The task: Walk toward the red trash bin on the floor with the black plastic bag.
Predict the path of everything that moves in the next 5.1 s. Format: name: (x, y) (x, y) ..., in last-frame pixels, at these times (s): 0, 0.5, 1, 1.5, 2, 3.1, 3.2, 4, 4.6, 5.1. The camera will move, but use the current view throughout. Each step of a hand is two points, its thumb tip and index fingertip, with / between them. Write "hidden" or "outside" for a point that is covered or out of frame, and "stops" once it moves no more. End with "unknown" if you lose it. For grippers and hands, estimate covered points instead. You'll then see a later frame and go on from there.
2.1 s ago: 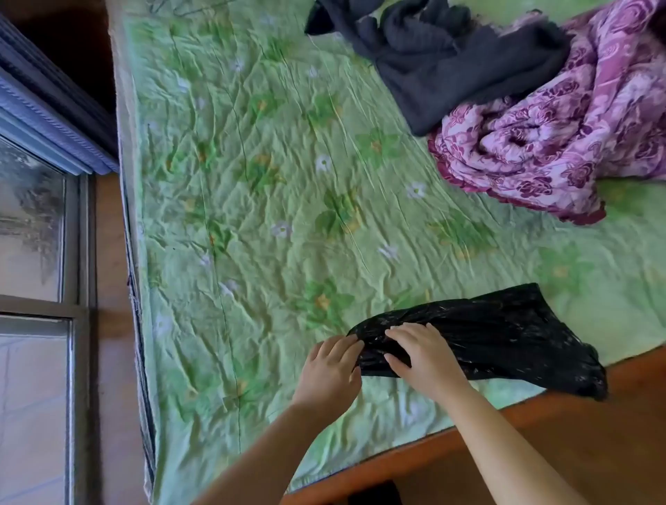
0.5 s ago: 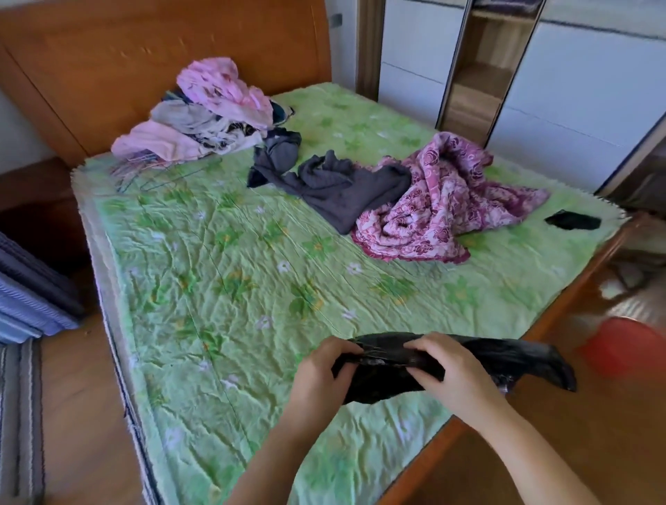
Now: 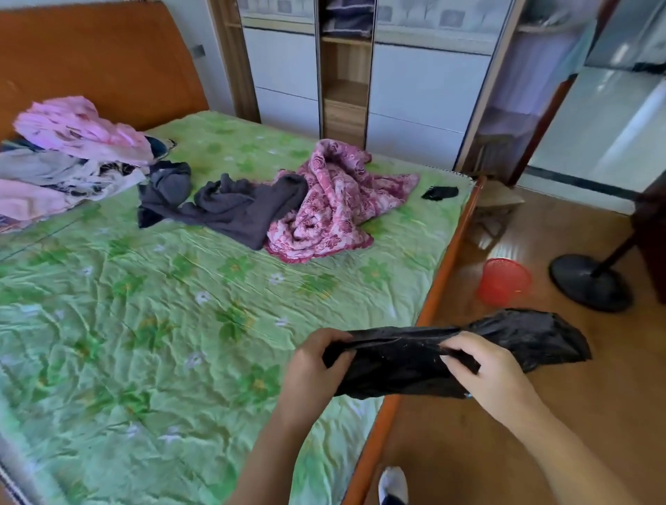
black plastic bag: (442, 357) (616, 387) outside (601, 202) (587, 163) outside outside (635, 122) (579, 140) (553, 187)
left hand: (351, 350)/(356, 343) (507, 303)/(521, 302) (627, 250)/(654, 243) (564, 172)/(575, 167) (578, 147)/(589, 139) outside outside (656, 121)/(657, 112) (637, 147)/(638, 137) (587, 196)/(587, 194)
right hand: (445, 362)/(437, 351) (592, 328)/(590, 321) outside (595, 183)/(594, 177) (593, 154)/(593, 146) outside outside (627, 128)/(650, 124) (590, 150)/(597, 148) (568, 200)/(572, 197)

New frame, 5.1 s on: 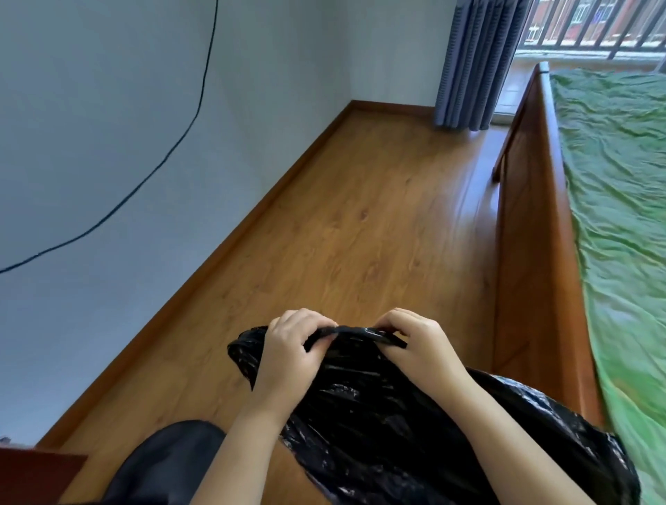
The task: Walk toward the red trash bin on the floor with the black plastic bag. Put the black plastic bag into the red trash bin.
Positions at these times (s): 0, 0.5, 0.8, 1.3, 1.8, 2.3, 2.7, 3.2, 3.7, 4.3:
black plastic bag: (401, 422) (397, 427) (410, 445) (386, 411) (402, 421) (401, 424) (395, 394) (368, 392) (368, 398) (379, 400)
left hand: (334, 336)/(339, 328) (324, 352)/(333, 356) (337, 372)/(345, 373) (338, 360)/(345, 358) (364, 389)/(370, 384) (338, 413)/(342, 391) (335, 416)/(335, 413) (300, 409)/(305, 396) (326, 394)/(331, 381) (360, 409)/(353, 381)
right hand: (376, 343)/(373, 338) (371, 362)/(367, 357) (348, 405)/(356, 363) (333, 390)/(343, 346) (364, 412)/(368, 365) (362, 428)/(358, 384) (350, 416)/(342, 377) (329, 409)/(326, 371) (346, 411)/(347, 371) (359, 415)/(359, 374)

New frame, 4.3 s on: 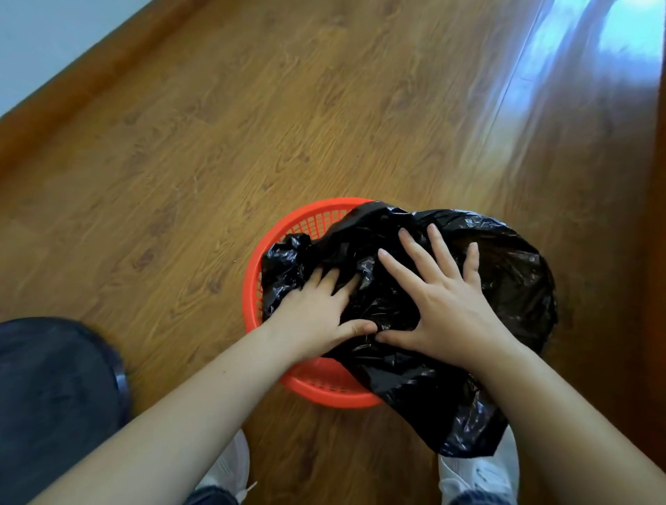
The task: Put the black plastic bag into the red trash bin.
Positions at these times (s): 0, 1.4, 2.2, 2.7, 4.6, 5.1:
black plastic bag: (421, 307) (431, 294) (440, 277) (440, 285) (367, 284) (355, 266)
left hand: (372, 322)/(358, 265) (279, 310)/(259, 257) (290, 305)/(259, 259) (375, 293)/(357, 246) (257, 325)/(258, 297) (302, 345)/(308, 322)
right hand: (372, 336)/(377, 246) (348, 327)/(347, 256) (342, 334)/(349, 264) (461, 257)/(485, 208) (343, 369)/(340, 286) (325, 349)/(311, 342)

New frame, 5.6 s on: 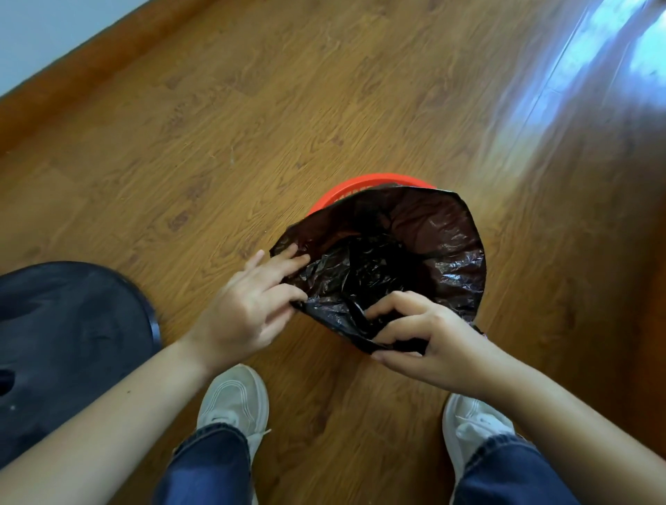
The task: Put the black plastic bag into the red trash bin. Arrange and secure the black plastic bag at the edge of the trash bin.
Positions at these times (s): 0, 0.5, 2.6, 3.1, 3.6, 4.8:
black plastic bag: (385, 266) (392, 261) (381, 228) (379, 233) (376, 221) (369, 291)
red plastic trash bin: (380, 262) (380, 262) (369, 230) (372, 236) (374, 225) hidden
left hand: (291, 309)/(299, 302) (330, 328)/(325, 298) (366, 281)/(363, 249) unknown
right hand: (371, 358)/(369, 353) (365, 352)/(344, 346) (444, 216)/(450, 178) (378, 307)/(383, 257) (363, 302)/(378, 264) (360, 317)/(363, 268)

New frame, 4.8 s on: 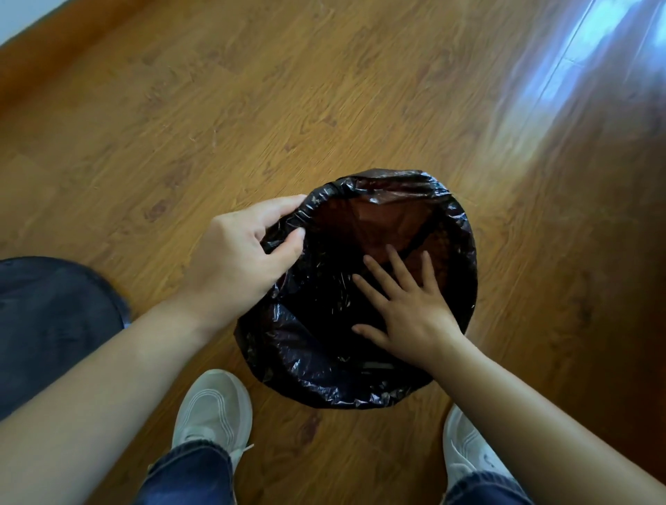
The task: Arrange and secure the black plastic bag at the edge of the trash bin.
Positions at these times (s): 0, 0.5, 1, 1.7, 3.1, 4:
black plastic bag: (359, 289) (360, 279) (369, 234) (381, 234) (383, 218) (394, 279)
red plastic trash bin: hidden hidden (370, 236) (381, 236) (383, 221) (393, 279)
right hand: (349, 320)/(354, 263) (351, 327)/(364, 269) (354, 277)/(368, 238) (328, 276)/(338, 228) (351, 325)/(332, 268) (339, 309)/(355, 270)

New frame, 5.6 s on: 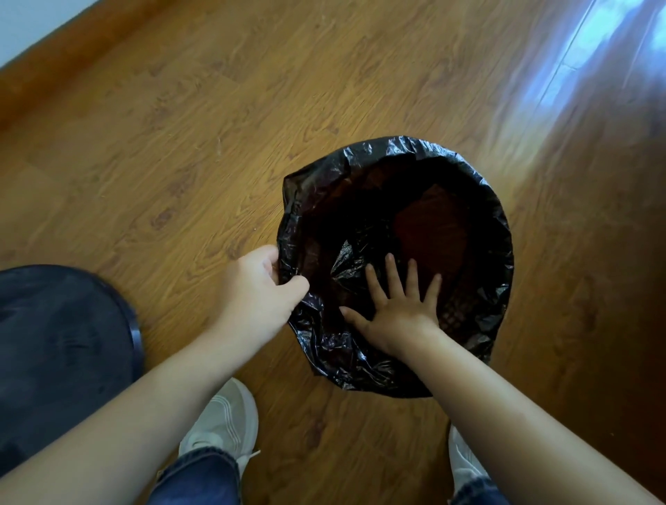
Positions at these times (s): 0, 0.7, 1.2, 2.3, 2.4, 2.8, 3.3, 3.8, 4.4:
black plastic bag: (395, 266) (359, 196) (358, 194) (352, 191) (351, 193) (359, 194) (358, 198) stops
red plastic trash bin: (395, 268) (359, 198) (358, 196) (352, 193) (351, 195) (359, 197) (358, 200) stops
left hand: (309, 276)/(299, 269) (293, 222)/(292, 231) (342, 260)/(336, 253) (315, 268)/(326, 260) (308, 267)/(323, 260) (327, 287)/(325, 253) (323, 270)/(327, 262) (310, 276)/(319, 256) (306, 270)/(330, 265)
right hand: (340, 304)/(369, 258) (365, 287)/(373, 253) (377, 265)/(380, 259) (358, 273)/(369, 256) (355, 278)/(366, 256) (359, 276)/(364, 268) (354, 272)/(361, 254) (359, 280)/(361, 273) (379, 276)/(376, 269)

